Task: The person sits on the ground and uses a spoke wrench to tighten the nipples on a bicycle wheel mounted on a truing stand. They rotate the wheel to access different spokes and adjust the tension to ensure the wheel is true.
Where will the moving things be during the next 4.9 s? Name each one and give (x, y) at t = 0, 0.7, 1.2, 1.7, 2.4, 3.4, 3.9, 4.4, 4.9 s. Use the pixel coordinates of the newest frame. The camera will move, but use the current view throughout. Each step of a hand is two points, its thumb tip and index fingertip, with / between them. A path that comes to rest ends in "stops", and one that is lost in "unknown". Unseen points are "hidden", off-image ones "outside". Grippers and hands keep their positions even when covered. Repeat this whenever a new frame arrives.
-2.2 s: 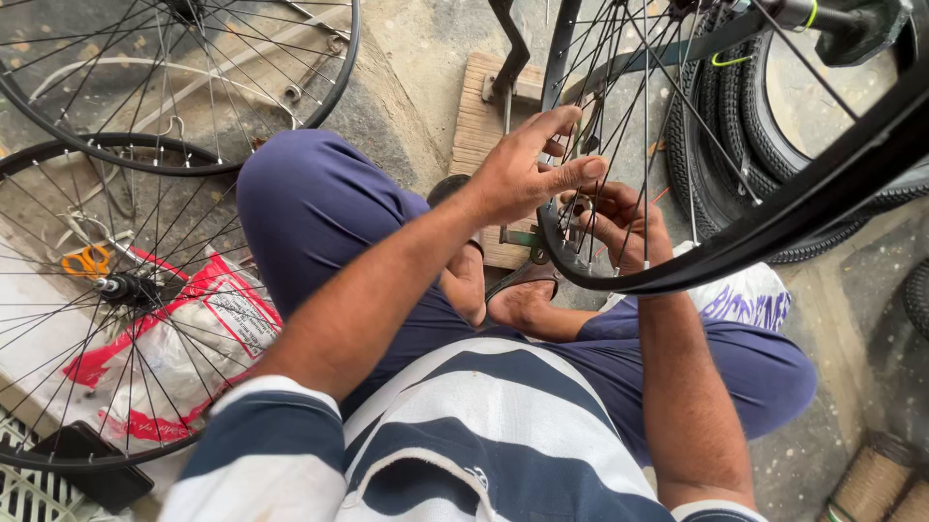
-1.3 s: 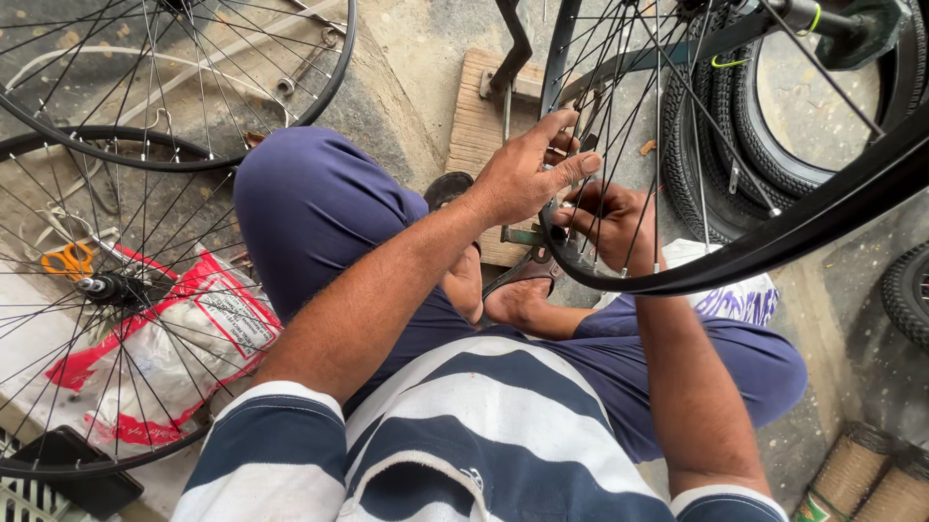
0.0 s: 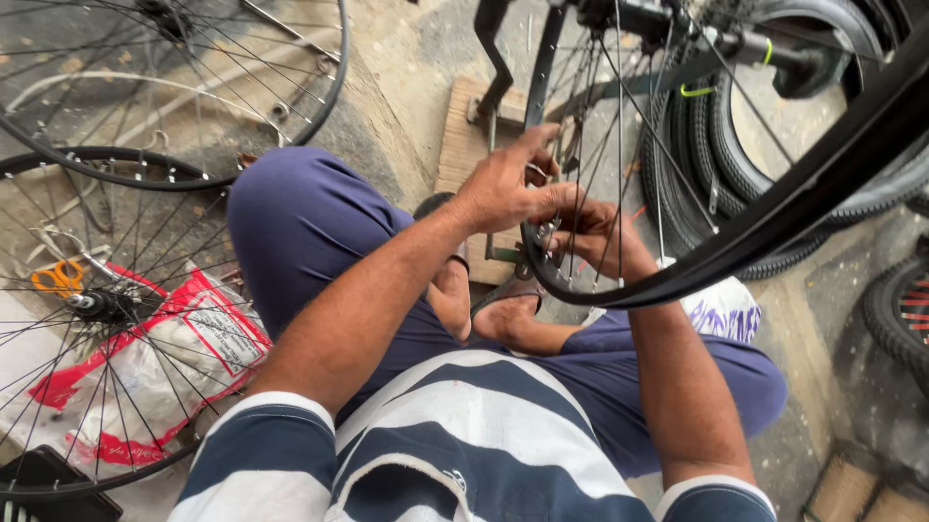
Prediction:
black spoked bicycle wheel: (697, 116) (705, 99) (696, 106) (692, 101) (697, 104) (697, 105) (693, 113) (697, 105) (692, 105)
small round metal spoke wrench: (549, 232) (545, 210) (577, 262) (541, 219) (552, 216) (578, 253) (562, 252) (556, 208) (550, 224)
left hand: (579, 193)/(558, 125) (571, 189)/(553, 121) (604, 188)/(568, 146) (570, 186)/(550, 119) (566, 181)/(557, 136) (593, 199)/(586, 167) (584, 203)/(580, 163) (561, 179)/(563, 169) (562, 187)/(563, 183)
right hand: (550, 243)/(540, 217) (527, 216)/(540, 201) (603, 264)/(572, 240) (536, 226)/(540, 212) (559, 225)/(557, 197) (593, 256)/(567, 222) (567, 249)/(559, 230) (564, 212)/(558, 198) (548, 232)/(558, 214)

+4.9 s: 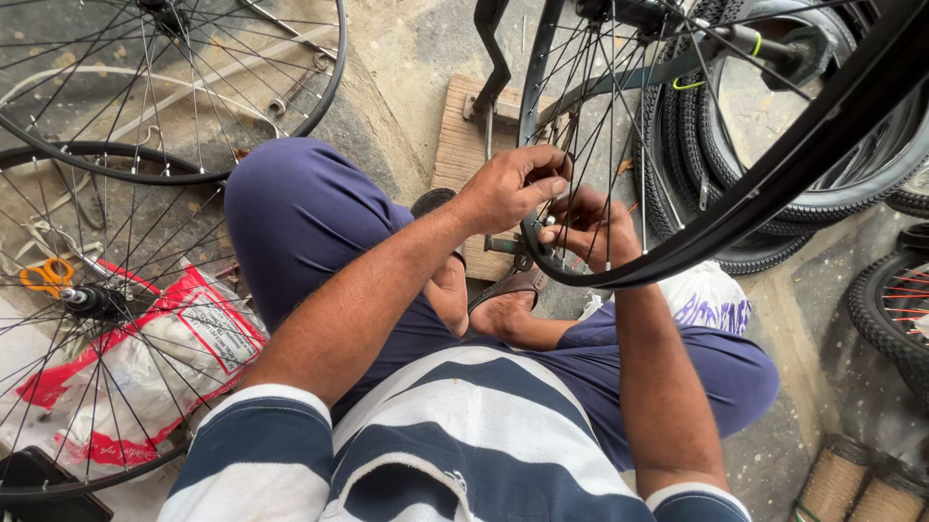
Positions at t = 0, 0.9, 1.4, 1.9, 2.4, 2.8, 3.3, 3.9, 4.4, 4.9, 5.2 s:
black spoked bicycle wheel: (690, 109) (686, 61) (684, 88) (680, 108) (658, 113) (677, 113) (684, 130) (678, 128) (658, 123) (613, 143) (590, 141)
small round metal spoke wrench: (550, 225) (547, 200) (568, 255) (581, 261) (537, 222) (572, 256) (526, 203) (542, 235) (536, 230) (532, 227) (520, 211)
left hand: (562, 188)/(563, 184) (558, 213)/(548, 188) (571, 259)/(583, 251) (571, 269)/(603, 244) (556, 234)/(538, 202) (562, 258)/(589, 244) (539, 211)/(541, 197) (540, 244)/(552, 228) (558, 241)/(543, 220) (541, 238)/(538, 218) (530, 211)/(527, 179)
right hand: (548, 233)/(557, 216) (545, 260)/(547, 248) (586, 299)/(584, 284) (593, 292)/(588, 284) (540, 271)/(537, 261) (591, 285)/(591, 274) (581, 283)/(583, 271) (586, 284)/(586, 281) (566, 282)/(568, 272) (569, 259)/(561, 236) (521, 230)/(517, 202)

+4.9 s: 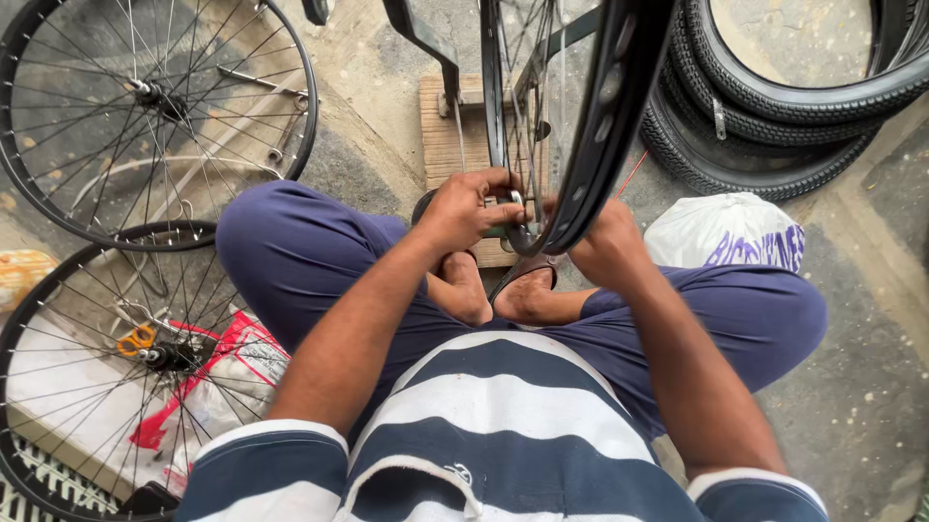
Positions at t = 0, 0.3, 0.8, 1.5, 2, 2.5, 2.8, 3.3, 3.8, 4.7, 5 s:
black spoked bicycle wheel: (573, 94) (560, 97) (569, 94) (580, 109) (586, 108) (580, 105) (601, 84) (606, 62) (601, 57) (608, 43) (605, 39)
small round metal spoke wrench: (517, 204) (502, 191) (522, 204) (545, 219) (544, 215) (544, 222) (566, 180) (522, 203) (519, 208) (537, 182) (519, 196)
left hand: (527, 214)/(522, 193) (505, 190)/(495, 159) (540, 268)/(529, 241) (499, 260)/(495, 232) (503, 259)/(497, 235) (504, 264)/(499, 238) (476, 176)/(475, 186) (518, 155)/(508, 126) (516, 155)/(512, 129) (501, 141)/(504, 118) (508, 147)/(496, 109)
right hand: (560, 228)/(547, 206) (512, 209)/(504, 181) (569, 200)/(565, 196) (540, 204)/(534, 198) (541, 201)/(532, 208) (549, 196)/(541, 211) (565, 183)/(566, 173) (527, 202)/(525, 185) (534, 206)/(519, 186) (538, 183)/(532, 166) (523, 200)/(512, 184)

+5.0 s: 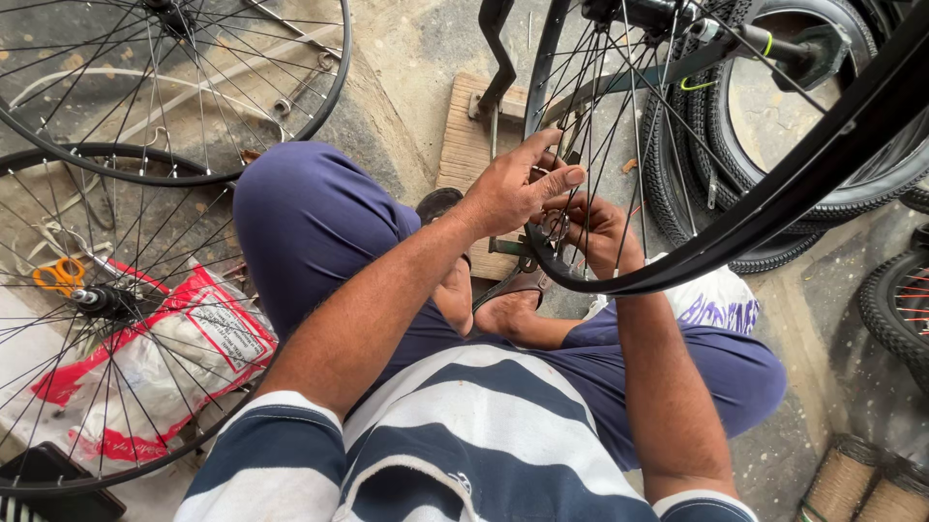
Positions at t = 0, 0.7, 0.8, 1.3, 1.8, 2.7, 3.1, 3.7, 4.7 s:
black spoked bicycle wheel: (694, 109) (701, 111) (699, 115) (700, 123) (707, 131) (706, 132) (691, 126) (714, 137) (670, 162)
small round metal spoke wrench: (553, 222) (556, 229) (552, 224) (599, 271) (556, 237) (552, 220) (559, 231) (582, 199) (558, 233)
left hand: (577, 176)/(557, 134) (582, 176)/(563, 141) (579, 176)/(558, 136) (588, 174)/(571, 157) (578, 158)/(571, 150) (564, 194)/(566, 184) (557, 221)/(540, 193) (667, 292)/(644, 260) (538, 278)/(546, 252)
right hand: (556, 227)/(548, 209) (547, 241)/(551, 228) (540, 235)/(551, 225) (549, 241)/(557, 218) (551, 249)/(555, 228) (558, 221)/(553, 204) (567, 240)/(568, 221) (582, 200)/(593, 196) (562, 239)/(558, 231)

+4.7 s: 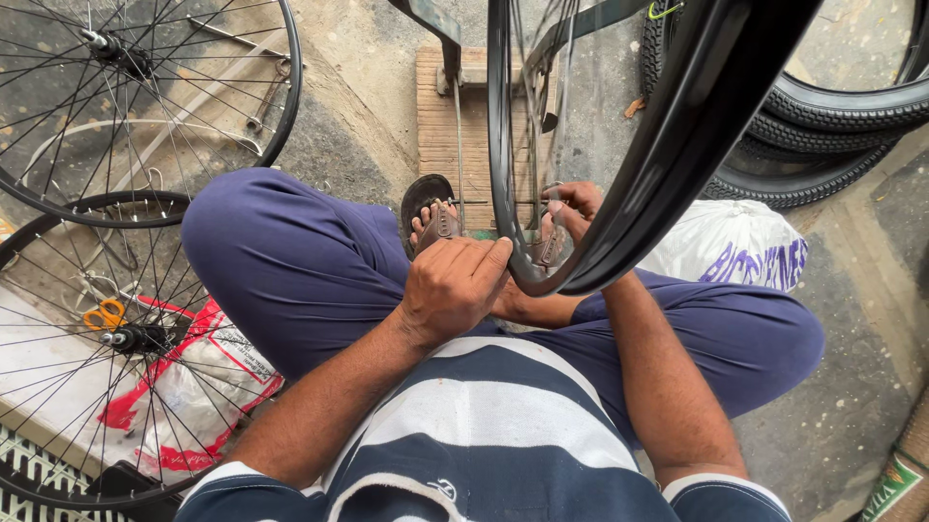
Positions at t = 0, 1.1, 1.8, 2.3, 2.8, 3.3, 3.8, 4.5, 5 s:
black spoked bicycle wheel: (631, 109) (663, 55) (672, 61) (651, 61) (660, 43) (685, 25) (697, 31) (681, 38) (678, 51)
small round metal spoke wrench: (553, 199) (542, 202) (536, 190) (542, 236) (531, 214) (543, 196) (534, 192) (541, 219) (535, 189)
left hand: (506, 266)/(507, 239) (547, 170)/(528, 116) (547, 167)/(524, 104) (550, 179)/(538, 141) (534, 133)/(500, 75) (549, 154)/(523, 91) (550, 154)/(525, 95) (533, 132)/(534, 110) (522, 145)/(528, 136)
right hand: (557, 205)/(553, 195) (542, 212)/(545, 192) (517, 193)/(535, 178) (551, 241)/(532, 204) (540, 217)/(528, 195) (539, 204)/(545, 188) (515, 201)/(532, 183) (536, 238)/(527, 212) (539, 192)/(533, 171)

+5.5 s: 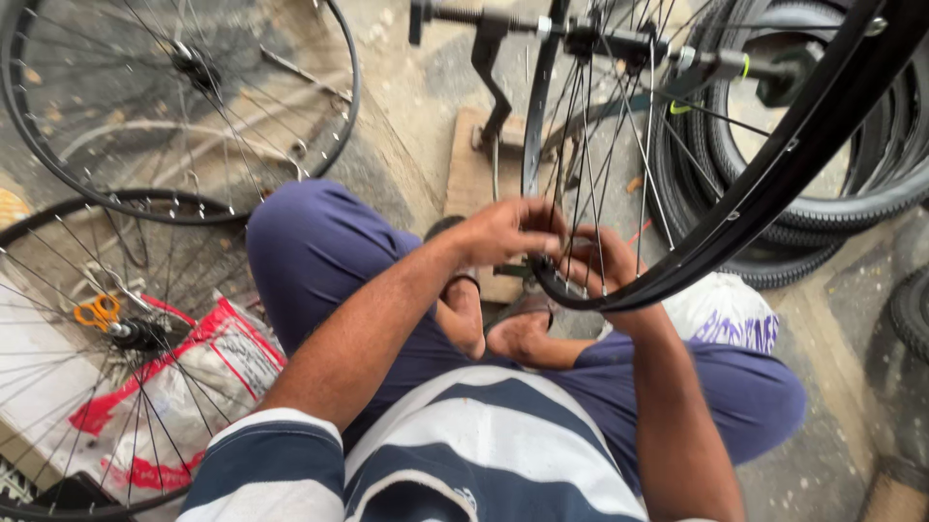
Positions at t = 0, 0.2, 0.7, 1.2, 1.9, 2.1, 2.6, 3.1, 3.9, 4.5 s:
black spoked bicycle wheel: (690, 123) (687, 119) (636, 97) (596, 91) (657, 156) (635, 165) (642, 168) (650, 161) (663, 131) (661, 165)
small round metal spoke wrench: (552, 258) (561, 265) (557, 267) hidden hidden hidden (590, 241) (587, 241) (586, 244) hidden
left hand: (558, 248)/(566, 235) (562, 274)/(576, 258) (559, 278)/(569, 260) (530, 256)/(529, 232) (593, 316)/(587, 291) (521, 296)/(525, 265) (525, 298)/(529, 271) (532, 306)/(520, 271) (662, 274)/(655, 238) (485, 217)/(467, 210)
right hand: (564, 263)/(566, 236) (594, 283)/(597, 264) (588, 281)/(582, 266) (555, 254)/(554, 236) (595, 242)/(595, 223) (591, 254)/(596, 237) (578, 248)/(597, 225) (575, 248)/(594, 225) (577, 250)/(593, 228) (583, 249)/(587, 236)

